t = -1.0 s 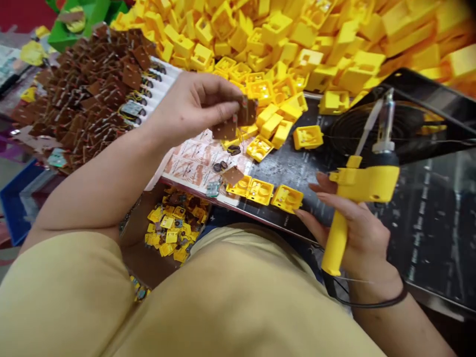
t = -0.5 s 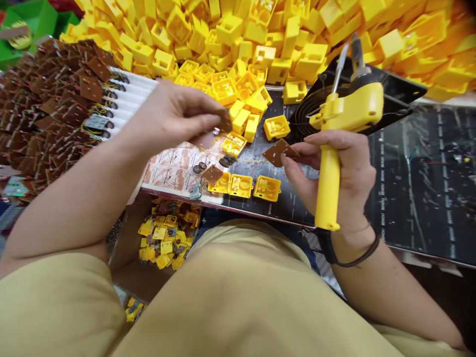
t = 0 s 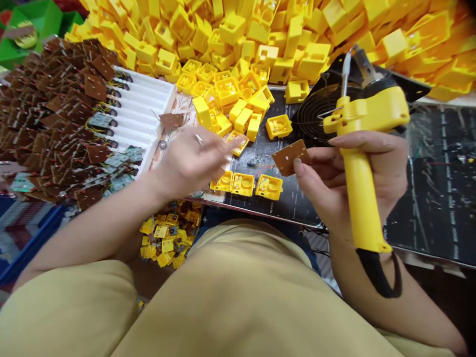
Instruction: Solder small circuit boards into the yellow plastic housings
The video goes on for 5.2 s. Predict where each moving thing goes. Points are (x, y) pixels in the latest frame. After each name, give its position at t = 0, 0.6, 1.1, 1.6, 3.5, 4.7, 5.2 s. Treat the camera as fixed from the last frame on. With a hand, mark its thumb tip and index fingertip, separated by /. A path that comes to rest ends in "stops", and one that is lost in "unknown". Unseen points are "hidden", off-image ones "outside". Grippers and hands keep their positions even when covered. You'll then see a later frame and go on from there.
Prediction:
yellow soldering gun: (358, 134) (314, 164) (367, 202) (335, 226) hidden (341, 230) (338, 182)
brown circuit board: (291, 158) (237, 186) hidden hidden hidden hidden hidden
left hand: (223, 159)/(242, 138) (235, 153)/(238, 158) (250, 176)/(250, 181) (251, 176)/(252, 179) (250, 182)/(249, 187) (249, 182)/(250, 185) (253, 198)/(266, 178)
right hand: (290, 170)/(330, 147) (268, 206)/(280, 181) (311, 213)/(314, 208) (322, 236)/(332, 225) unknown

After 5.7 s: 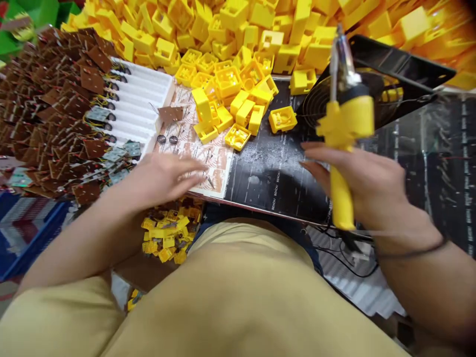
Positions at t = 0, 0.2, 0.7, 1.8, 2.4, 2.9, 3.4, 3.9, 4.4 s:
yellow soldering gun: (344, 134) (287, 106) (325, 159) (254, 142) (292, 158) (312, 157) (267, 151) (329, 172) (310, 207)
yellow plastic housing: (283, 120) (275, 121) (292, 177) hidden (273, 179) (287, 182) stops
yellow plastic housing: (237, 137) (241, 138) (248, 162) (243, 170) (265, 178) stops
yellow plastic housing: hidden hidden hidden (214, 165) (232, 164) (244, 176) stops
left hand: (202, 180)/(211, 173) (228, 145)/(234, 142) (265, 144)/(270, 135) (214, 176)/(214, 147) (239, 173)/(230, 151) (172, 121)/(174, 121) (199, 149)/(203, 153) (232, 168)/(231, 171) (228, 174)/(227, 178)
right hand: (295, 157)/(293, 147) (278, 128)/(272, 125) (286, 188)/(289, 175) (248, 175)/(238, 158) (269, 194)/(269, 171) (276, 188)/(281, 167) (245, 186)/(245, 168) (295, 208)/(302, 184) (309, 219)/(308, 196)

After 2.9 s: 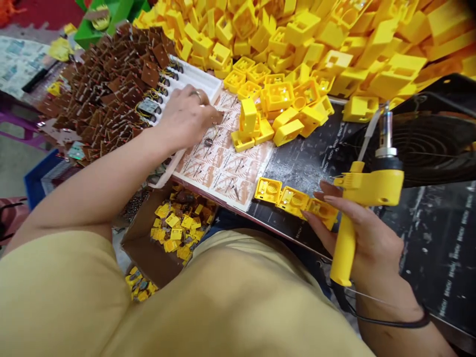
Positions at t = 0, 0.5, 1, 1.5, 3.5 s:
yellow soldering gun: (362, 193) (310, 175) (391, 221) (352, 250) (361, 242)
yellow plastic housing: (323, 212) (327, 214) (332, 215) stops
left hand: (213, 123)/(213, 121) (233, 155)/(235, 159) (263, 181)/(260, 184) (257, 186)/(255, 190) (260, 193)/(257, 193)
right hand: (307, 214)/(322, 195) (274, 204)/(281, 187) (332, 246)/(354, 226) (345, 262)/(354, 239) (362, 259)/(358, 233)

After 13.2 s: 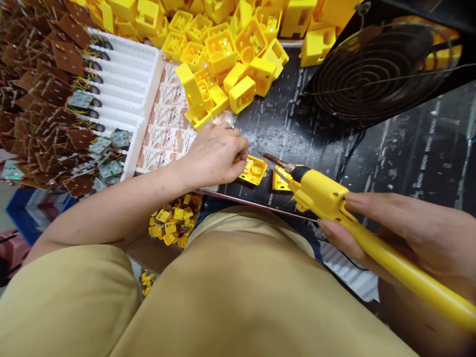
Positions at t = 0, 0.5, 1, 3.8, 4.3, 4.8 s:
yellow soldering gun: hidden (326, 202) (322, 164) hidden (317, 151) (310, 158)
yellow plastic housing: hidden hidden hidden (196, 118) (201, 119) (241, 165)
left hand: (240, 158)/(238, 161) (235, 160)/(232, 163) (234, 159)/(233, 163) (245, 189)/(262, 167) (213, 128)/(206, 99) (245, 162)/(255, 152)

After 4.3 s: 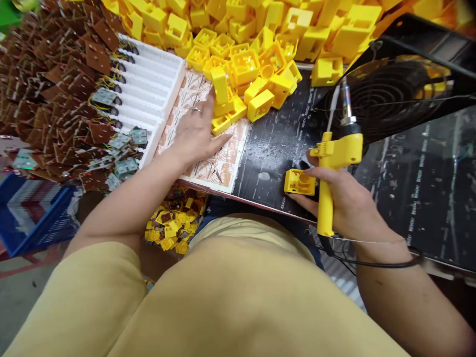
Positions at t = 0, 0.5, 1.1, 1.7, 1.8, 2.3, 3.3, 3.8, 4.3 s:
yellow soldering gun: (333, 159) (327, 165) (321, 171) (300, 162) (303, 160) (301, 161) (296, 160) (337, 172) hidden
yellow plastic housing: (300, 182) (292, 182) (288, 187) (282, 184) (284, 185) (283, 184) (279, 183) (287, 183) (287, 183)
yellow plastic housing: (222, 122) (261, 168) (267, 185) (260, 179) stops
bunch of brown circuit boards: hidden hidden hidden hidden hidden (107, 96) (182, 127) stops
left hand: (233, 131)/(227, 105) (266, 164)/(271, 157) (260, 186)/(276, 170) (149, 146)/(147, 137) (143, 143)/(148, 136) (104, 82)/(118, 93) (144, 132)/(147, 135) (232, 161)/(234, 163) (247, 166)/(247, 168)
right hand: (293, 191)/(304, 173) (283, 194)/(296, 175) (286, 197)/(293, 177) (265, 193)/(274, 173) (267, 191)/(274, 170) (266, 187)/(273, 166) (261, 190)/(267, 169) (293, 192)/(299, 185) unknown

